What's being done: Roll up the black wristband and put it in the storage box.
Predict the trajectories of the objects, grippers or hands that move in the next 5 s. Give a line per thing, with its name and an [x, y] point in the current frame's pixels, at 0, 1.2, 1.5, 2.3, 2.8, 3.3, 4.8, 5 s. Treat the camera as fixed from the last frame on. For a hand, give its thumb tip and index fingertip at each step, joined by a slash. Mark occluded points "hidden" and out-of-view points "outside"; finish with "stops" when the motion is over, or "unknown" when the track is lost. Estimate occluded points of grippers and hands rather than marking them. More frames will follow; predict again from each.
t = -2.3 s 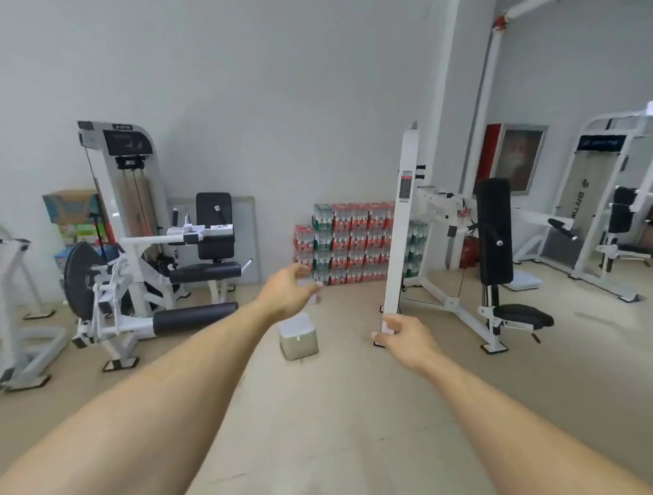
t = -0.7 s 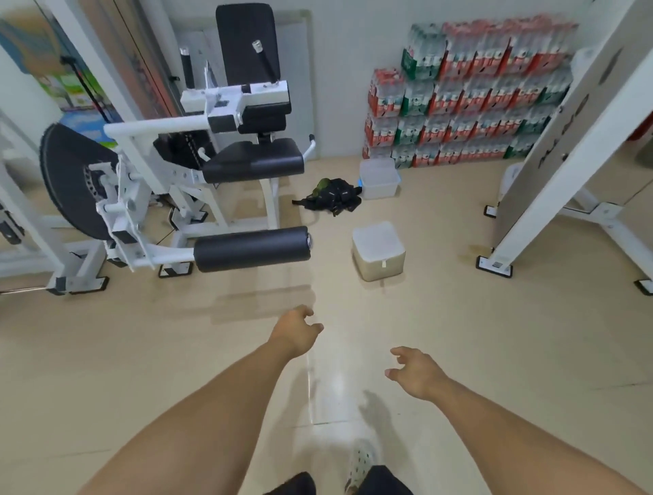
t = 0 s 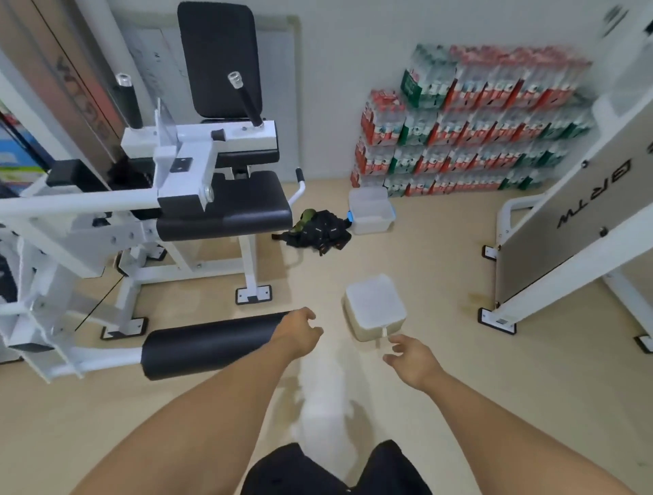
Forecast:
black wristband with white logo: hidden hidden hidden hidden [338, 193] [333, 212] [336, 198] [333, 198]
left hand: [319, 329]/[314, 323] [364, 171]/[357, 172] [362, 149]/[357, 150] [360, 140]/[354, 143] [340, 196]/[338, 196] [329, 203]/[327, 200] [334, 202]/[330, 200] [336, 195]/[331, 195]
right hand: [384, 359]/[389, 342] [398, 197]/[401, 197] [381, 165]/[383, 164] [380, 143]/[378, 145] [345, 203]/[345, 205] [331, 233]/[336, 232] [339, 193]/[338, 189] [334, 194]/[330, 188]

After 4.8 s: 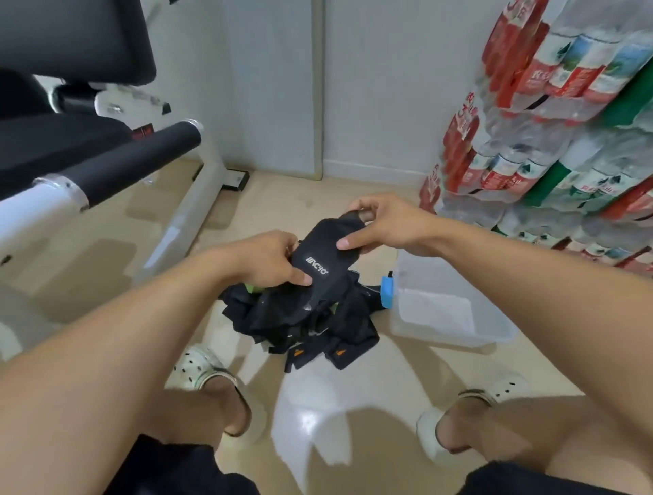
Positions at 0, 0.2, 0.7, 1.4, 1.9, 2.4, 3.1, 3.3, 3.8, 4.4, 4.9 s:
black wristband with white logo: [322, 265] [311, 264] [277, 272] [238, 298] [246, 295] [251, 281] [300, 220] [312, 224] [328, 223] [328, 220] [355, 210]
black wristband with white logo: hidden hidden hidden [300, 307] [332, 331] [328, 283] [392, 222] [388, 244] [372, 254] [378, 269] [379, 264]
left hand: [312, 278]/[301, 266] [325, 253]/[308, 247] [270, 237]/[268, 234] [225, 254]/[228, 254] [245, 260]/[257, 258] [254, 246]/[254, 241] [289, 172]/[292, 169] [305, 177]/[307, 175] [321, 177]/[323, 173] [324, 174]/[327, 168] [356, 223]/[353, 226]
right hand: [340, 249]/[342, 230] [321, 248]/[317, 219] [329, 235]/[334, 231] [301, 297]/[327, 286] [351, 337]/[360, 330] [344, 273]/[341, 270] [403, 192]/[379, 169] [397, 204]/[373, 174] [361, 200]/[355, 190] [356, 215]/[348, 214] [388, 167]/[378, 183]

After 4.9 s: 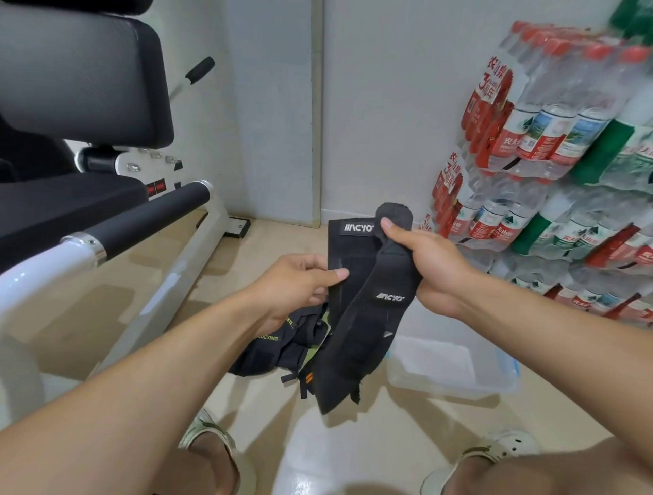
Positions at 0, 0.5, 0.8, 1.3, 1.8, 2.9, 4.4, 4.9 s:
black wristband with white logo: [349, 260] [319, 278] [331, 290] [318, 295] [319, 272] [337, 259] [341, 284] [349, 314]
black wristband with white logo: [372, 311] [391, 329] [378, 336] [366, 316] [345, 329] [348, 340] [344, 408] [344, 408]
left hand: [350, 272]/[347, 275] [298, 231]/[302, 239] [328, 239]/[328, 244] [320, 257]/[311, 238] [314, 248]/[290, 221] [339, 254]/[309, 213] [326, 261]/[320, 215] [318, 275]/[345, 236]
right hand: [378, 222]/[370, 235] [362, 273]/[351, 278] [357, 255]/[349, 262] [362, 249]/[355, 255] [352, 252]/[348, 252] [351, 250]/[363, 249] [396, 260]/[377, 243] [359, 295]/[364, 303]

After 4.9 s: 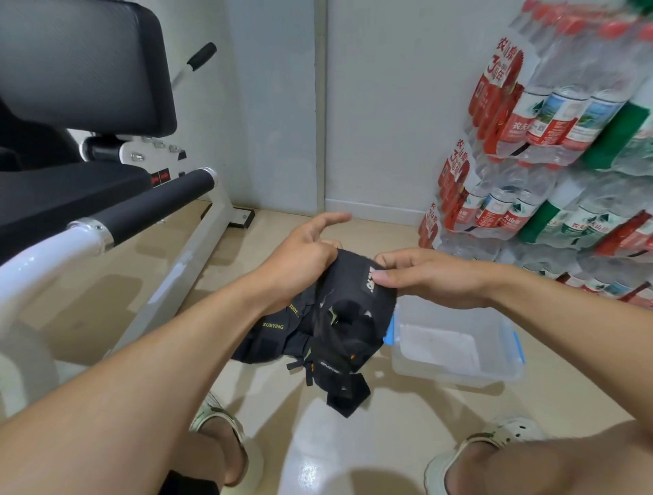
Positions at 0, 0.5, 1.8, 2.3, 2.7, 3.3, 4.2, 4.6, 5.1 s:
black wristband with white logo: [354, 301] [377, 260] [375, 276] [365, 278] [370, 282] [367, 278] [375, 279] [366, 284] [370, 278]
left hand: [324, 262]/[350, 224] [354, 277]/[366, 235] [365, 225]/[389, 249] [360, 238]/[377, 244] [363, 247]/[377, 253] [370, 254]/[366, 241] [366, 226]/[380, 243] [364, 244]/[368, 234] [369, 256]/[366, 232]
right hand: [365, 282]/[370, 290] [378, 237]/[360, 240] [377, 235]/[384, 225] [376, 251]/[369, 231] [376, 261]/[375, 239] [382, 257]/[375, 240] [380, 247]/[380, 224] [381, 251]/[375, 225] [380, 251]/[380, 227]

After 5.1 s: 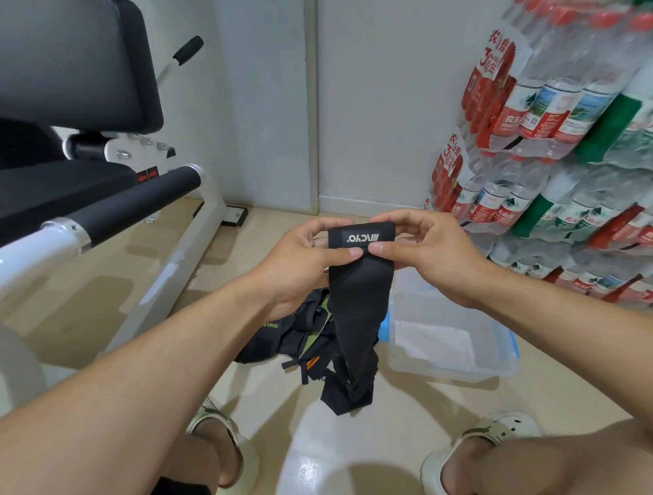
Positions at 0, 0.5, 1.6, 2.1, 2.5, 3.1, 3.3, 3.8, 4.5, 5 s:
black wristband with white logo: [361, 276] [360, 280] [359, 275] [365, 268] [356, 271] [360, 272] [364, 269] [366, 266] [359, 272] [323, 293]
left hand: [360, 253]/[357, 229] [355, 234]/[364, 242] [358, 252]/[360, 239] [359, 221]/[373, 238] [354, 247]/[358, 232] [357, 253]/[354, 236] [361, 253]/[354, 235] [357, 234]/[368, 238] [359, 273]/[344, 254] [309, 296]/[308, 281]
right hand: [372, 248]/[371, 224] [369, 253]/[367, 227] [370, 251]/[368, 226] [374, 245]/[379, 224] [376, 247]/[370, 228] [372, 259]/[372, 228] [375, 260]/[370, 230] [378, 253]/[376, 224] [367, 257]/[365, 241] [343, 291]/[344, 299]

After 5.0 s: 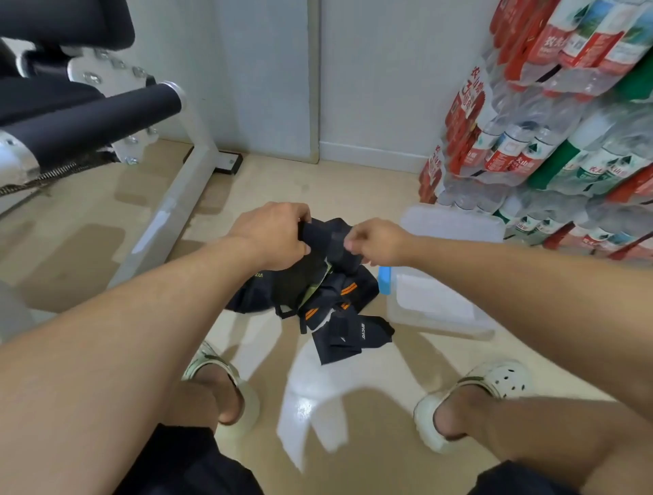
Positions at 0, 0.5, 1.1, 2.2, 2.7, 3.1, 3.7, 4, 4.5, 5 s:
black wristband with white logo: [324, 243] [319, 251] [315, 257] [353, 200] [362, 206] [368, 210] [369, 210] [367, 200] [374, 185] [373, 193]
black wristband with white logo: [351, 336] [339, 331] [349, 303] [380, 245] [412, 244] [403, 267] [390, 271] [381, 266] [400, 246] [397, 255]
left hand: [309, 245]/[309, 229] [308, 251]/[311, 235] [302, 264]/[304, 247] [344, 211]/[347, 189] [349, 210]/[355, 186] [358, 222]/[358, 193] [358, 224]/[356, 195] [362, 213]/[351, 185] [368, 189]/[365, 183] [369, 177]/[366, 168]
right hand: [346, 241]/[346, 249] [362, 329]/[354, 309] [326, 289]/[333, 283] [397, 204]/[367, 179] [389, 172]/[388, 166] [376, 194]/[372, 184] [385, 195]/[369, 193] [401, 230]/[368, 197] [376, 190]/[365, 160] [381, 201]/[368, 154]

